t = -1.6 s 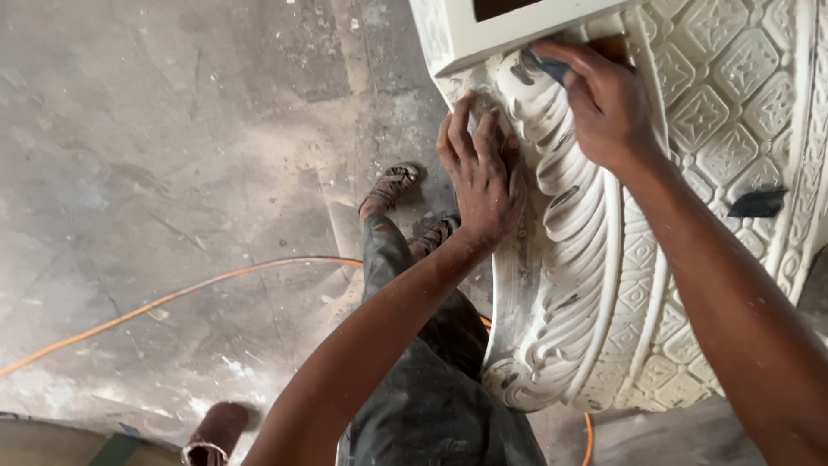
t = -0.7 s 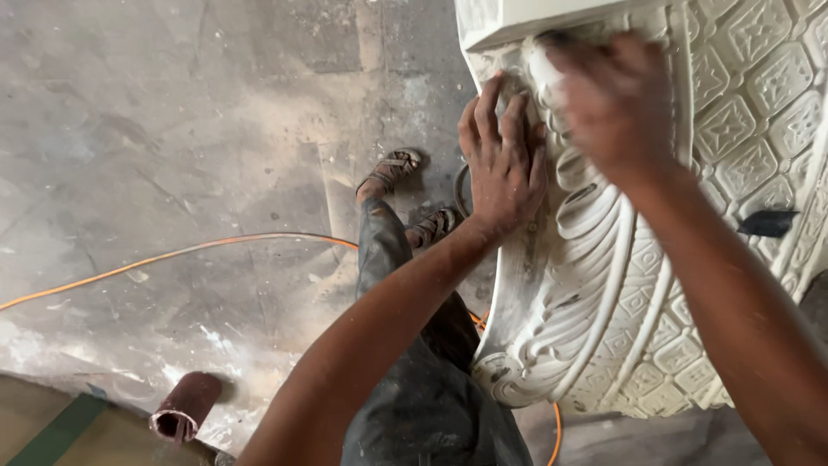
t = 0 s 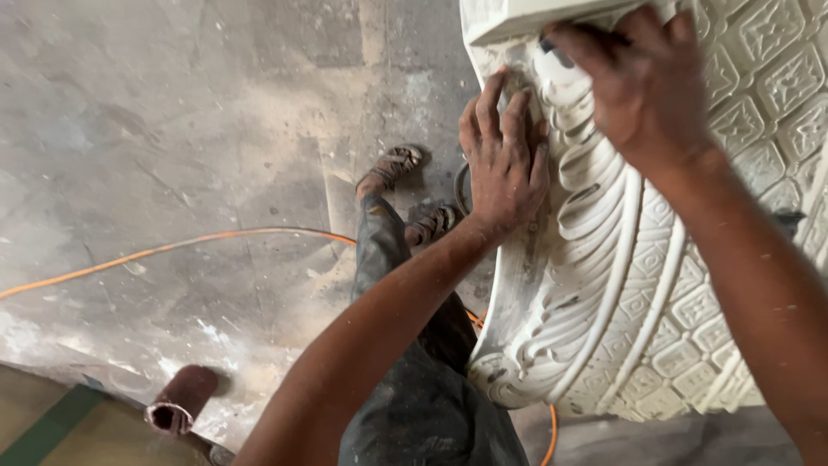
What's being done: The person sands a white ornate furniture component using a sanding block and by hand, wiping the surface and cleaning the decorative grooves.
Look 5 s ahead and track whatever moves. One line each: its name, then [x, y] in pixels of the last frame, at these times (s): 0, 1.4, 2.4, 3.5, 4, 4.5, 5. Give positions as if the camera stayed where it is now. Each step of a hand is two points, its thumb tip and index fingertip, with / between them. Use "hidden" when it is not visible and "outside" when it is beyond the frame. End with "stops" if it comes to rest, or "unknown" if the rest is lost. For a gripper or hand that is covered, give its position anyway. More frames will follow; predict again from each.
folded black sandpaper piece: [559, 45] [628, 49] [593, 54] [562, 60] [594, 88] [561, 72] [567, 74]
right hand: [577, 43]/[564, 34] [641, 72]/[621, 46] [594, 58]/[595, 26] [571, 80]/[548, 48] [588, 108]/[573, 76] [562, 84]/[551, 55] [579, 95]/[566, 53]

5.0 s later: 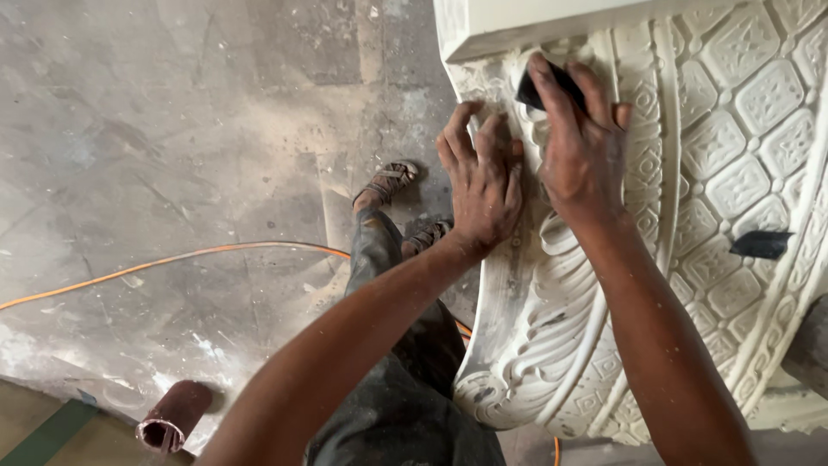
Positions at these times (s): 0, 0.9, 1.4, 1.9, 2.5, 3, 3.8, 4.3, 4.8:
folded black sandpaper piece: [549, 87] [600, 128] [591, 116] [586, 290] [607, 192] [594, 195] [560, 323] [547, 409] [553, 361]
left hand: [513, 156]/[498, 112] [515, 155]/[499, 106] [509, 151]/[490, 109] [592, 337]/[605, 273] [540, 197]/[612, 212] [534, 191]/[594, 208] [509, 309]/[557, 334] [498, 399]/[532, 425] [522, 317]/[547, 367]
right hand: [561, 107]/[546, 66] [611, 134]/[588, 103] [600, 137]/[594, 105] [575, 309]/[578, 273] [634, 366]/[667, 359] [643, 368]/[673, 362] [633, 366]/[666, 366] [610, 407]/[643, 411] [614, 413]/[648, 418]

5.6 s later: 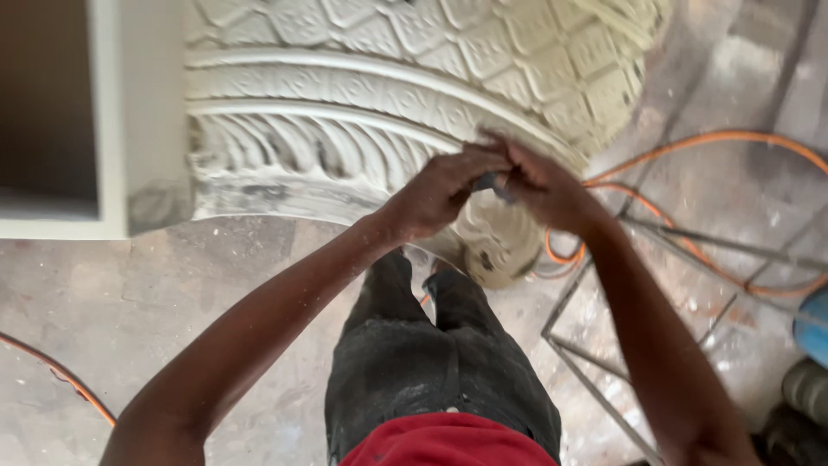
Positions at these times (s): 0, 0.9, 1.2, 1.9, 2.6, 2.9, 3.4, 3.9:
folded black sandpaper piece: [485, 181] hidden hidden [363, 129] [439, 154] [539, 239] [532, 216] [518, 253]
left hand: [482, 184]/[515, 158] [335, 97]/[329, 60] [337, 102]/[328, 63] [235, 77]/[241, 57] [232, 79]/[221, 58] [376, 149]/[367, 92] [479, 191]/[493, 155] [475, 188]/[491, 157]
right hand: [500, 185]/[484, 129] [423, 77]/[402, 59] [425, 91]/[401, 78] [367, 169]/[334, 154] [434, 182]/[401, 166] [483, 255]/[499, 215] [492, 239]/[505, 197] [474, 269]/[516, 244]

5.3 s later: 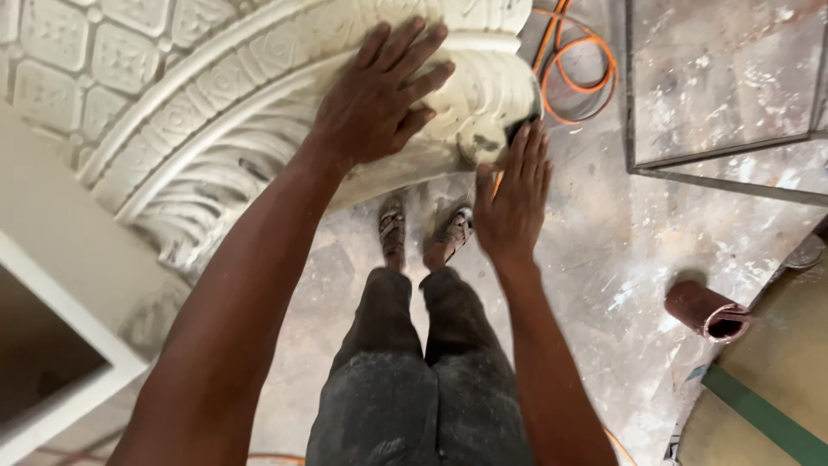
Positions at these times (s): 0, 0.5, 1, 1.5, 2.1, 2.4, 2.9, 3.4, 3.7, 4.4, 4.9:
folded black sandpaper piece: [520, 132] [528, 109] [535, 84] [518, 142] [521, 87] [485, 134] [510, 152] [487, 169] [513, 153] [544, 129] [471, 140]
right hand: [482, 159]/[528, 123] [500, 102]/[545, 62] [491, 113]/[546, 73] [479, 172]/[527, 134] [477, 126]/[521, 91] [454, 147]/[500, 123] [446, 133]/[494, 104] [424, 160]/[468, 125] [447, 145]/[493, 110] [496, 139]/[541, 126] [442, 159]/[484, 134]

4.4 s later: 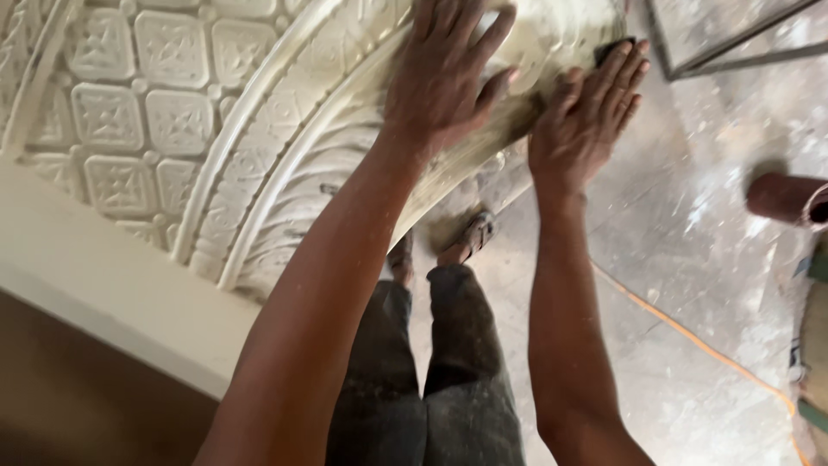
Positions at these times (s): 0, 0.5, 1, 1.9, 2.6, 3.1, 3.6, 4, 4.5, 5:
folded black sandpaper piece: [613, 56] [535, 99] [547, 84] [552, 102] [562, 75] [537, 96] [558, 75] [576, 57] [542, 95] [555, 76]
right hand: [562, 88]/[604, 55] [509, 131]/[546, 88] [519, 117]/[551, 75] [522, 137]/[564, 94] [530, 104]/[567, 61] [545, 155]/[539, 95] [592, 130]/[572, 68] [575, 102]/[582, 47] [573, 151]/[544, 91] [563, 126]/[562, 67]

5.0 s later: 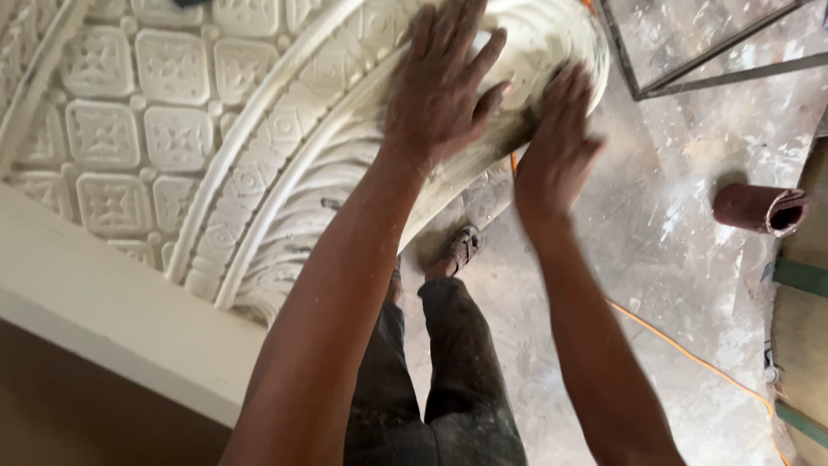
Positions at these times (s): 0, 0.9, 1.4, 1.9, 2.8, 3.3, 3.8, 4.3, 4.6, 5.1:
folded black sandpaper piece: [556, 78] [514, 143] [514, 137] [510, 130] [502, 119] [516, 131] [531, 141] [545, 152] [578, 190] [634, 17]
left hand: [505, 88]/[498, 30] [506, 84]/[499, 29] [502, 80]/[497, 26] [507, 73]/[498, 28] [490, 64]/[485, 25] [500, 66]/[484, 33] [508, 68]/[486, 54] [472, 104]/[475, 74] [481, 124]/[462, 87] [597, 27]/[586, 24]
right hand: [563, 127]/[563, 69] [525, 206]/[527, 143] [525, 193]/[528, 129] [475, 209]/[439, 193] [533, 171]/[512, 121] [439, 225]/[420, 182] [414, 245]/[380, 210] [575, 201]/[556, 151] [600, 215]/[604, 162] [643, 2]/[618, 4]

